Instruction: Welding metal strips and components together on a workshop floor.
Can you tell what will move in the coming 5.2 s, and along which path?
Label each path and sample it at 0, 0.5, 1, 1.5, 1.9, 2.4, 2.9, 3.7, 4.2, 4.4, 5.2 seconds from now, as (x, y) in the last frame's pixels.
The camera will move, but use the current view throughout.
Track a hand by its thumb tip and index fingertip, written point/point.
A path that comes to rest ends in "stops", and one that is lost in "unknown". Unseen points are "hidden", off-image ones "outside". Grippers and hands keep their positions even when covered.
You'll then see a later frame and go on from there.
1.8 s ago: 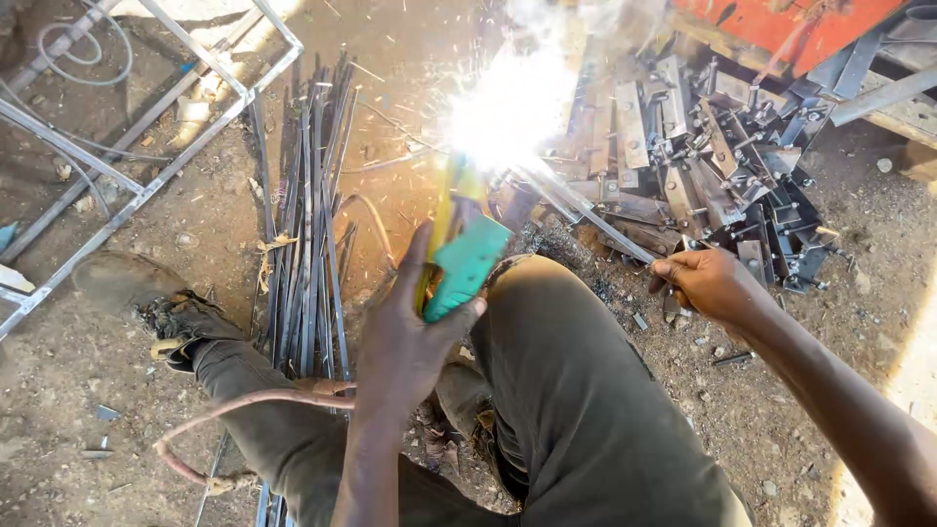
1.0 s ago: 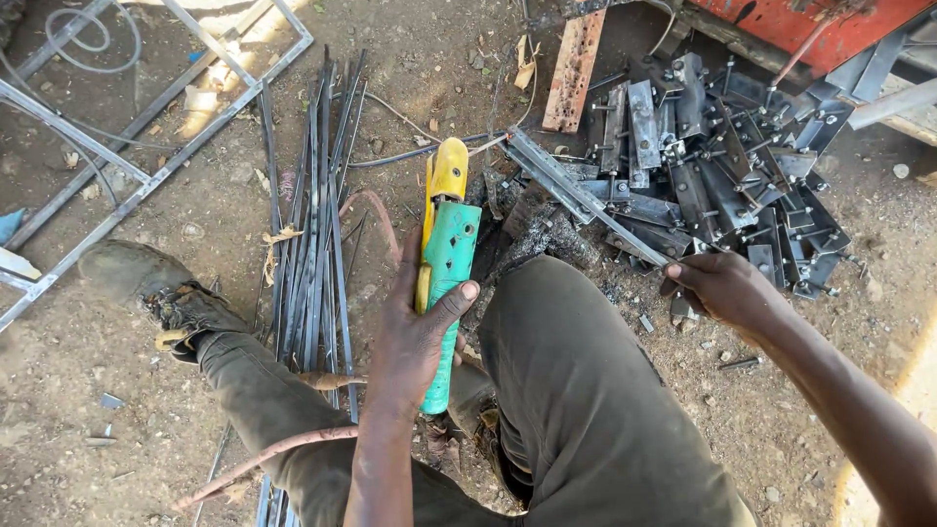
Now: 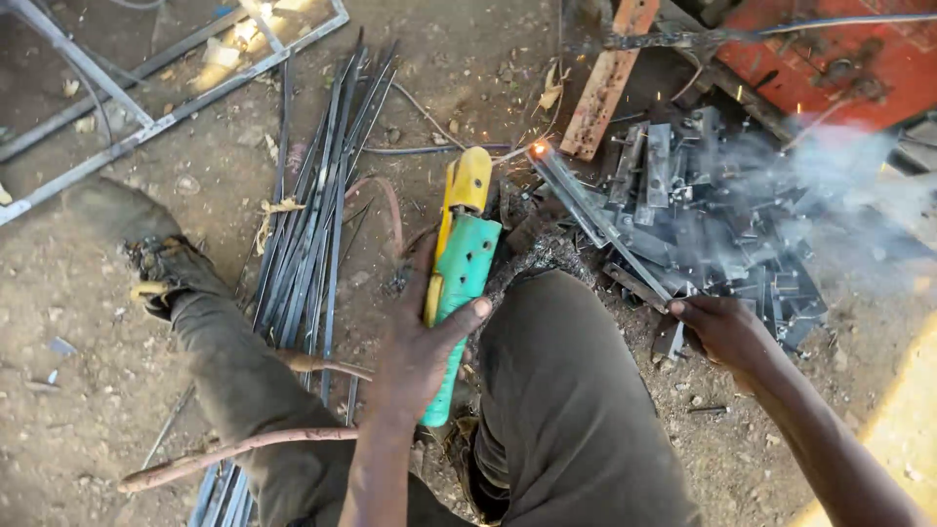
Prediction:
green and yellow electrode holder: (463, 266) (469, 271) (471, 273) (474, 271) (467, 272) (477, 269) (564, 319) (646, 364) (642, 362) stops
left hand: (489, 307)/(436, 234) (499, 306)/(435, 240) (499, 308)/(440, 241) (493, 304)/(443, 236) (496, 308)/(437, 233) (501, 299)/(446, 223) (599, 358)/(524, 275) (703, 395)/(632, 356) (700, 390)/(624, 353) (696, 386)/(623, 352) (692, 388)/(625, 355)
right hand: (674, 307)/(667, 323) (672, 307)/(668, 328) (671, 309)/(662, 329) (671, 305)/(664, 329) (666, 307)/(660, 326) (666, 305)/(661, 327) (665, 291)/(666, 312) (656, 292)/(656, 316) (655, 294)/(654, 317) stops

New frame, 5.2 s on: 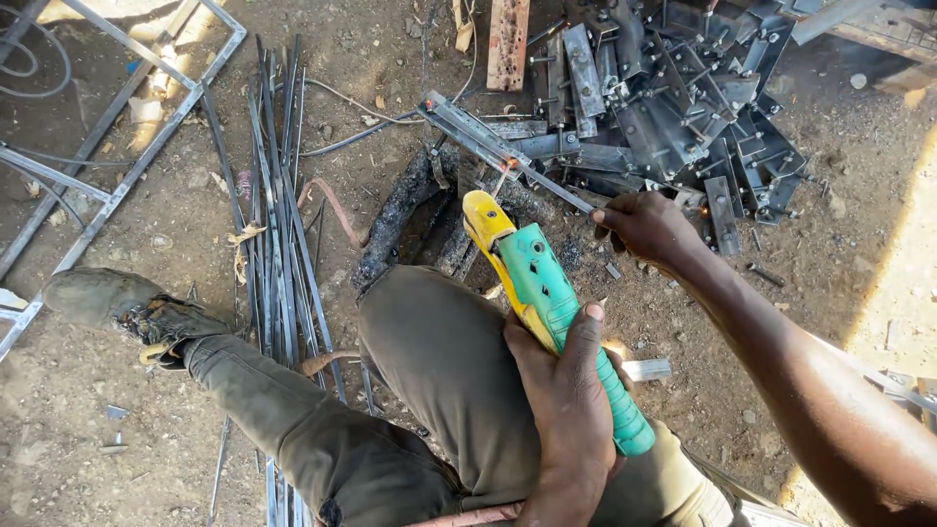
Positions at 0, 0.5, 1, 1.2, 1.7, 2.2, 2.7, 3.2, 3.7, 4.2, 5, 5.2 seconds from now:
green and yellow electrode holder: (546, 296) (545, 298) (542, 301) (552, 292) (585, 271) (587, 274) (587, 269) (591, 266) (584, 267) stops
long thin metal strip: (574, 199) (579, 208) (573, 207) (575, 210) (603, 223) (597, 224) (592, 229) (595, 228) (590, 230) stops
left hand: (592, 311)/(542, 293) (593, 313)/(548, 299) (590, 322)/(532, 298) (602, 330)/(509, 291) (617, 353)/(538, 266) (612, 352)/(542, 258) (612, 345)/(540, 255) (617, 347)/(541, 262) (614, 343)/(536, 263) (613, 344)/(534, 264) stops
right hand: (596, 215)/(599, 238) (596, 217)/(600, 234) (593, 220)/(599, 238) (588, 221)/(596, 238) (586, 226)/(591, 228) (581, 232)/(584, 231) (584, 229)/(584, 241) (590, 234)/(587, 229) (584, 231)/(584, 234) (583, 233)/(585, 226) (581, 236)/(579, 239) (576, 235)/(576, 238)

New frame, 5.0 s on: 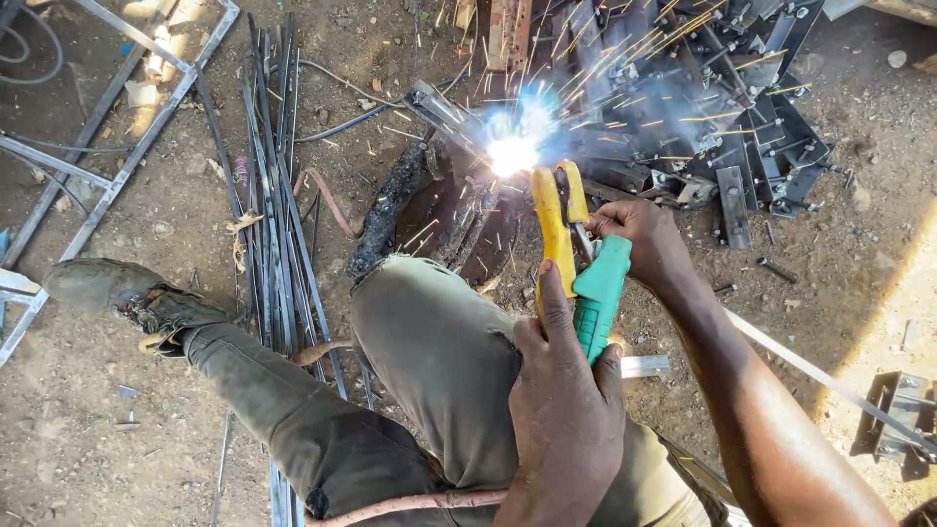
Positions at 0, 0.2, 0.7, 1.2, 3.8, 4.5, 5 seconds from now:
green and yellow electrode holder: (589, 269) (587, 271) (363, 361) (219, 478) (306, 404) (296, 417) (294, 416)
long thin metal strip: (600, 221) (601, 221) (564, 251) hidden (485, 191) (482, 165) (573, 82)
steel angle bracket with bolts: (458, 126) (458, 126) (458, 126) (458, 126) (458, 126) (458, 126) (534, 57)
left hand: (616, 350)/(535, 265) (616, 351)/(531, 265) (416, 423)/(314, 357) (272, 484)/(232, 462) (327, 425)/(326, 409) (312, 434)/(306, 416) (310, 434)/(308, 411)
right hand: (595, 225)/(594, 227) (590, 224)/(591, 226) (583, 275)/(581, 289) (536, 278)/(528, 278) (499, 224)/(499, 231) (488, 183)/(489, 193) (573, 111)/(574, 124)

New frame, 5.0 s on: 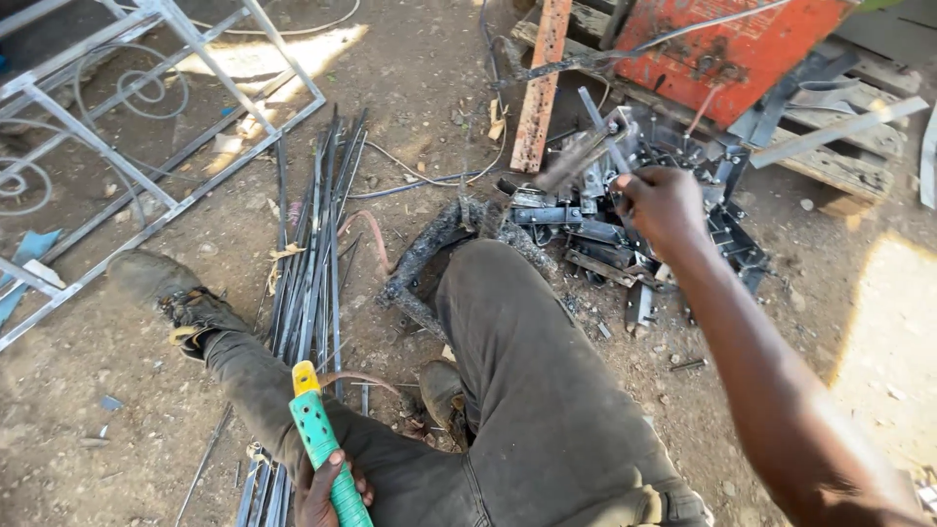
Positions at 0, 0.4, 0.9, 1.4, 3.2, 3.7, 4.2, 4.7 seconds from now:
green and yellow electrode holder: (318, 436) (304, 424) (298, 417) (292, 411) hidden hidden (312, 432) (301, 419)
long thin metal strip: (621, 164) (808, 367) outside (785, 472) (544, 217) (614, 304) (715, 304) (810, 466)
steel angle bracket with bolts: (578, 157) (746, 229) (820, 440) hidden hidden hidden hidden hidden
right hand: (620, 181)/(617, 192) (789, 270)/(778, 283) (834, 487)/(835, 496) (737, 394)/(738, 406) (545, 218)/(546, 229) (563, 213)/(565, 222) (668, 208)/(661, 219) (781, 352)/(767, 368)

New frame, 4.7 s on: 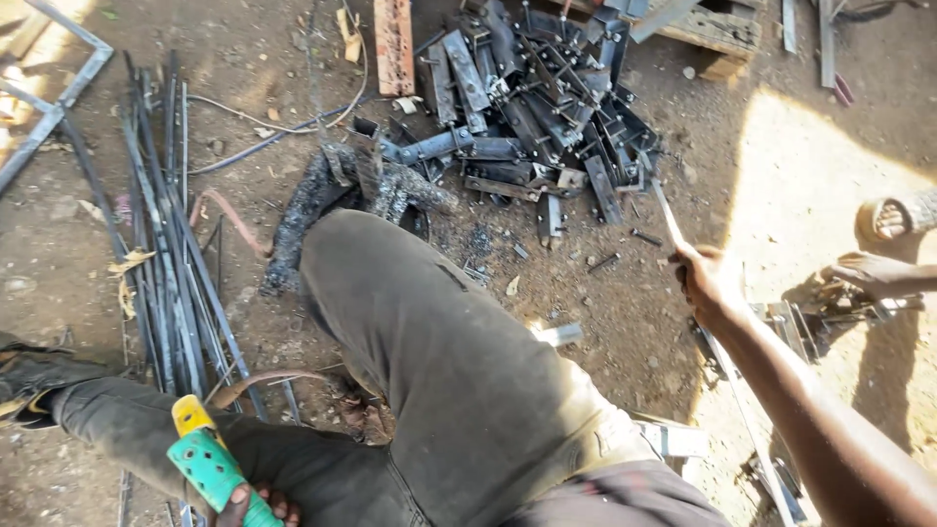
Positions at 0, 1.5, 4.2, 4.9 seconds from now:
green and yellow electrode holder: (214, 468) hidden (225, 523) outside
long thin metal strip: (717, 344) (419, 285) hidden (540, 351)
steel angle bracket with bolts: (435, 146) (435, 146) (358, 159) (329, 157)
right hand: (679, 244)/(670, 262) (456, 279)/(457, 286) (406, 188)/(401, 150) (554, 356)/(562, 350)

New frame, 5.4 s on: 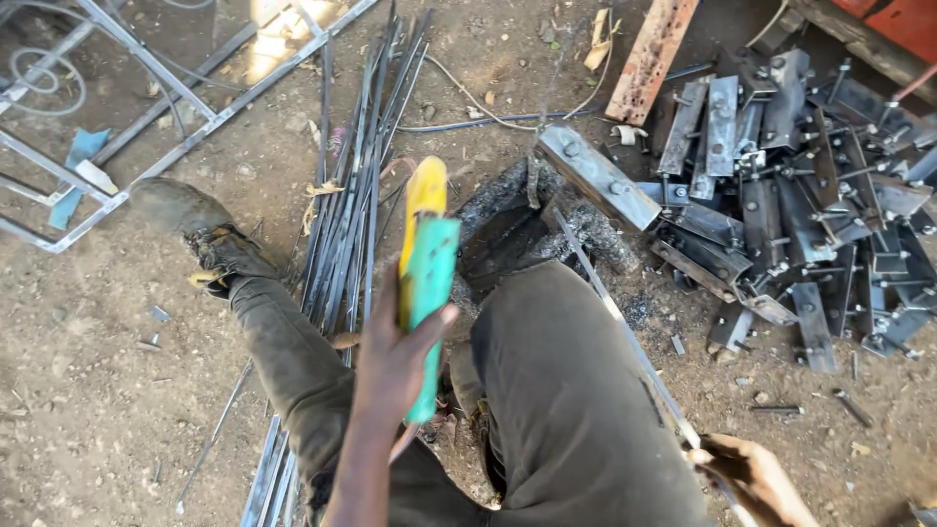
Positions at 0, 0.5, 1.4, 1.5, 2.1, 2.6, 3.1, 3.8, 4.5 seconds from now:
green and yellow electrode holder: (426, 281) (478, 248) (468, 265) (461, 261) (533, 294) (587, 308) (590, 306) (594, 303) (600, 300)
long thin metal strip: (632, 340) (680, 341) (735, 300) (735, 299) (731, 293) (727, 297) (727, 306) (727, 300) (734, 299)
left hand: (455, 311)/(389, 259) (497, 277)/(436, 237) (495, 277)/(445, 237) (485, 281)/(432, 247) (600, 361)/(556, 304) (647, 337)/(574, 295) (646, 334)/(566, 287) (648, 332)/(562, 287) (647, 321)/(560, 289)
right hand: (691, 460)/(693, 452) (795, 471)/(785, 468) (855, 418)/(852, 435) (862, 412)/(853, 419) (849, 394)/(848, 421) (842, 391)/(851, 423) (851, 394)/(851, 415) (847, 389)/(851, 417) (858, 393)/(861, 415)

